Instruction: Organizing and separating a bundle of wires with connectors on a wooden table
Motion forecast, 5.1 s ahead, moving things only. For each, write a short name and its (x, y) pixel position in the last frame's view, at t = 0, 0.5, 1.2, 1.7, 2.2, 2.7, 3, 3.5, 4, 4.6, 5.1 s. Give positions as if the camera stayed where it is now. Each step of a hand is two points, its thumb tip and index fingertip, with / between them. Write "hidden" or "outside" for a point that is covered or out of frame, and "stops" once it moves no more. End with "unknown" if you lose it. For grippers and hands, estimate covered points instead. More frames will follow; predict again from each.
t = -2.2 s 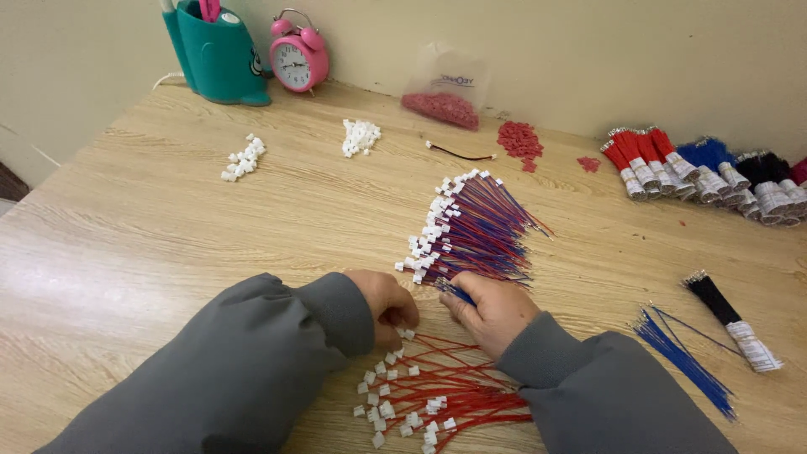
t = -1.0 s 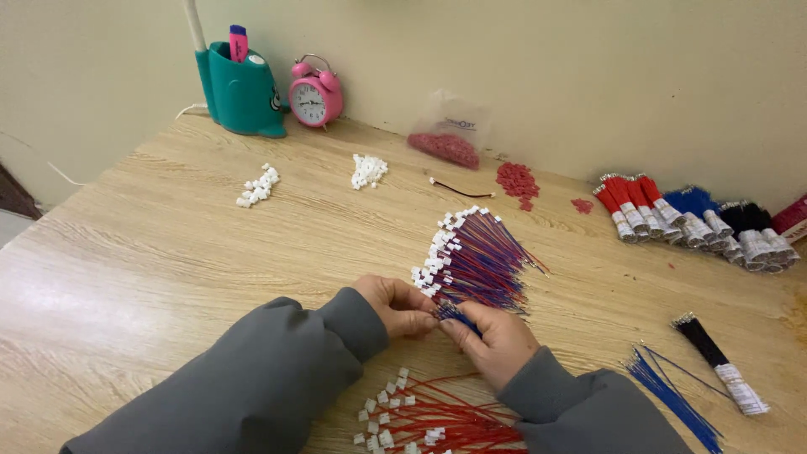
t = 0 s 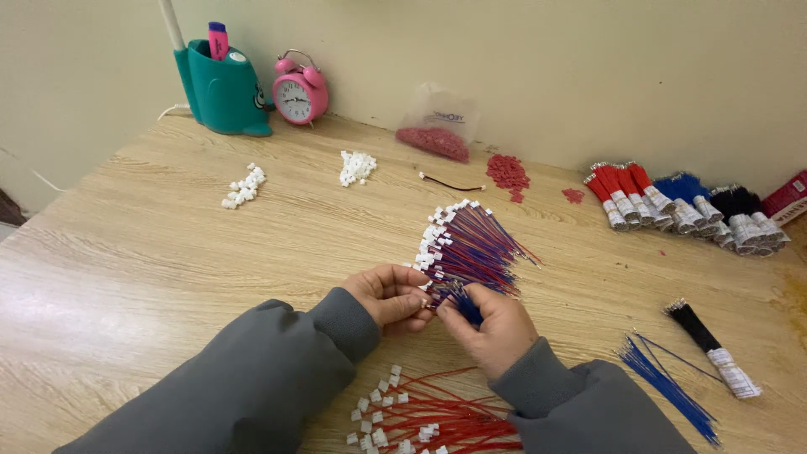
bunch of blue wires: (464, 304) (466, 304) (461, 305) (456, 296) (450, 316) (458, 310) (461, 308) (469, 302) (469, 303) (461, 302) (451, 303)
red wire with white connector: hidden hidden hidden (437, 372) (436, 379) (431, 317) (429, 314) (431, 309) (433, 308) (434, 306) hidden
left hand: (417, 302)/(423, 283) (417, 302)/(421, 282) (431, 301)/(432, 288) (409, 329)/(416, 310) (404, 374)/(408, 363) (422, 319)/(423, 309) (425, 312)/(425, 308) (415, 304)/(424, 292) (418, 308)/(423, 291) (426, 306)/(427, 290) (406, 362)/(412, 341)

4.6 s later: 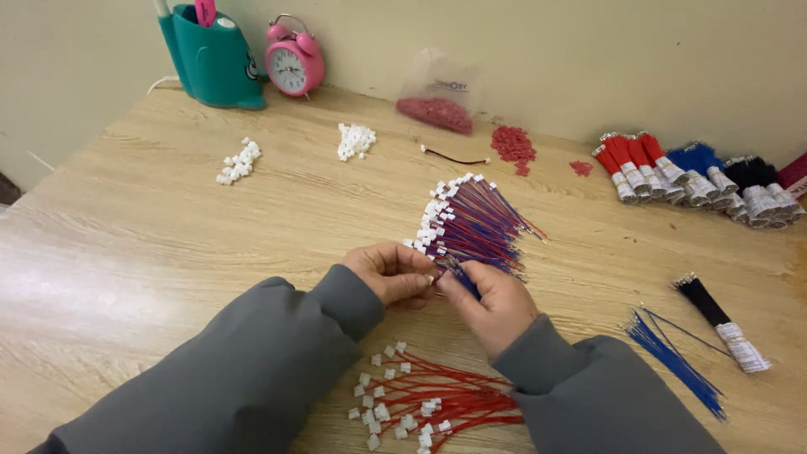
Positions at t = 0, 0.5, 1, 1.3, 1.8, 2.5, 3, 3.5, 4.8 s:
bunch of blue wires: (464, 279) (454, 280) (446, 293) (457, 289) (460, 288) (469, 282) stops
red wire with white connector: hidden hidden (420, 373) (422, 366) (431, 296) (436, 289) stops
left hand: (428, 283)/(429, 267) (408, 339)/(414, 319) (386, 374)/(375, 348) (383, 356)/(378, 344) (419, 294)/(425, 287) (427, 283)/(429, 278) (419, 282)/(427, 262) (421, 283)/(429, 263) (433, 281)/(437, 261)
right hand: (442, 279)/(444, 285) (444, 282)/(445, 287) (436, 299)/(442, 308) (440, 296)/(445, 302) (435, 295)/(436, 302) (445, 287)/(450, 291) (445, 286)/(453, 294) (446, 289)/(450, 296) (447, 285)/(452, 286)

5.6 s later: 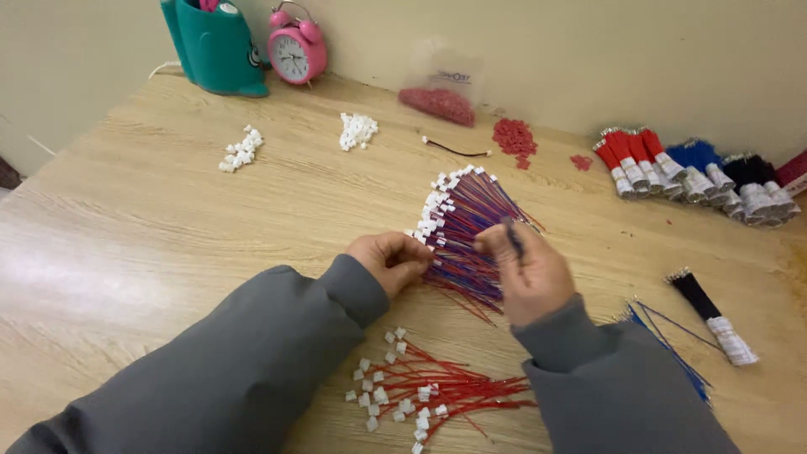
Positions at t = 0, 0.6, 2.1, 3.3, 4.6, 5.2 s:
bunch of blue wires: (513, 238) (452, 270) (466, 279) stops
red wire with white connector: hidden (443, 353) (436, 281) (438, 273) hidden hidden
red wire with white connector: hidden hidden hidden (436, 337) (451, 324) (441, 295)
left hand: (422, 264)/(426, 252) (405, 335)/(410, 322) (428, 277)/(427, 278) (429, 272)/(436, 265) (421, 285)/(425, 284) (428, 274)/(425, 274)
right hand: (491, 225)/(480, 237) (443, 275)/(442, 283) (440, 284)/(442, 276) (443, 277)/(448, 273) (451, 278)/(446, 279) (444, 281)/(444, 283)

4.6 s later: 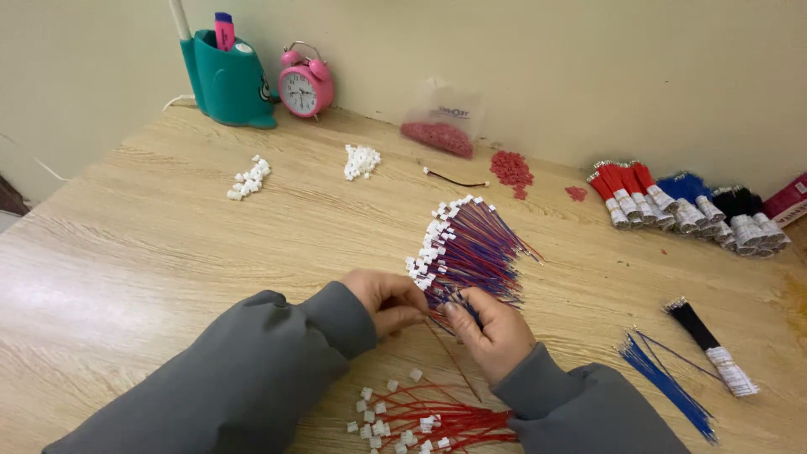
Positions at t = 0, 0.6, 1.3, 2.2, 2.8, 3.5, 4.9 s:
bunch of blue wires: (465, 306) (461, 309) (471, 308) (475, 303) (466, 304) (492, 283) (471, 308)
red wire with white connector: (450, 354) (440, 326) (439, 315) (448, 322) (441, 313) (453, 323) hidden
red wire with white connector: hidden hidden hidden hidden hidden (449, 390) (438, 316)
left hand: (420, 315)/(424, 314) (427, 304)/(424, 304) (432, 299)/(431, 303) (422, 299)/(426, 283) (423, 304)/(429, 289) (421, 297)/(424, 286) (429, 304)/(431, 304)
right hand: (450, 308)/(444, 309) (443, 311)/(443, 313) (445, 308)/(452, 311) (456, 300)/(457, 297) (448, 308)/(455, 306) (479, 276)/(468, 280) (444, 310)/(448, 310)

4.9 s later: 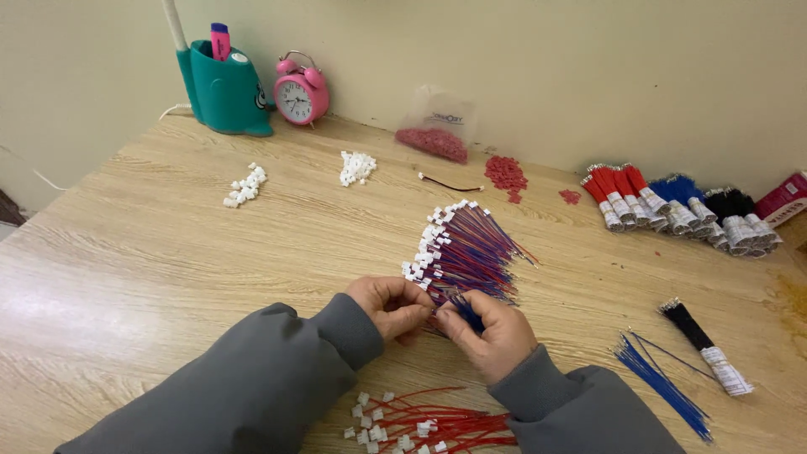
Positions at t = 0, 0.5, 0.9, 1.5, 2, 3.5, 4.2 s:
bunch of blue wires: (468, 313) (471, 313) (471, 313) (467, 313) (488, 293) (463, 319) (481, 308)
red wire with white connector: (435, 322) (438, 318) (439, 319) (437, 316) (454, 318) hidden hidden
left hand: (427, 309)/(428, 309) (418, 302)/(432, 297) (419, 304)/(432, 299) (425, 306)/(436, 301) (423, 297)/(425, 291) (435, 314)/(436, 309) (424, 302)/(433, 290)
right hand: (442, 315)/(445, 315) (447, 312)/(451, 313) (448, 313)/(452, 314) (443, 313)/(448, 314) (471, 289)/(465, 286) (446, 325)/(449, 330) (454, 311)/(459, 316)

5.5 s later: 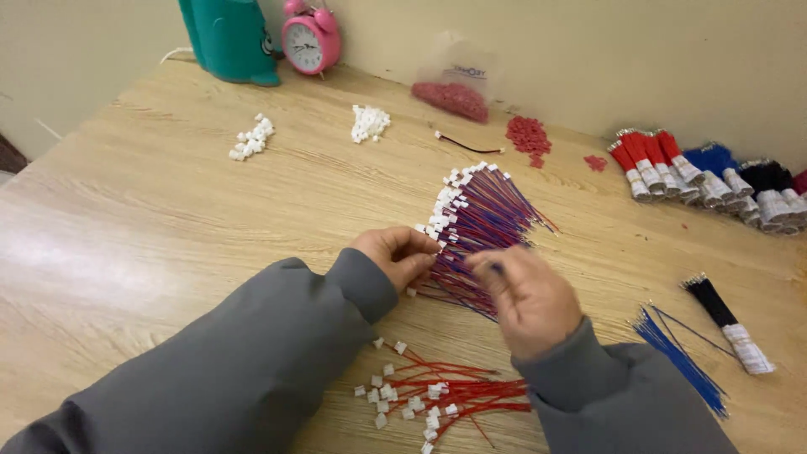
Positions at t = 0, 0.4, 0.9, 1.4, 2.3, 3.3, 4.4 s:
bunch of blue wires: (496, 269) (435, 333) (477, 299) (479, 285) (488, 279) (484, 279) (508, 250)
red wire with white connector: (445, 364) (418, 343) (454, 303) (457, 296) (467, 306) (465, 314) (473, 287)
left hand: (431, 263)/(437, 251) (438, 258)/(436, 248) (442, 284)/(454, 280) (447, 288)/(453, 273) (437, 269)/(446, 258) (434, 256)/(437, 262) (443, 261)/(447, 262)
right hand: (483, 265)/(473, 265) (415, 346)/(447, 352) (453, 307)/(475, 313) (459, 290)/(455, 288) (463, 279)/(466, 282) (461, 276)/(468, 283) (496, 254)/(486, 244)

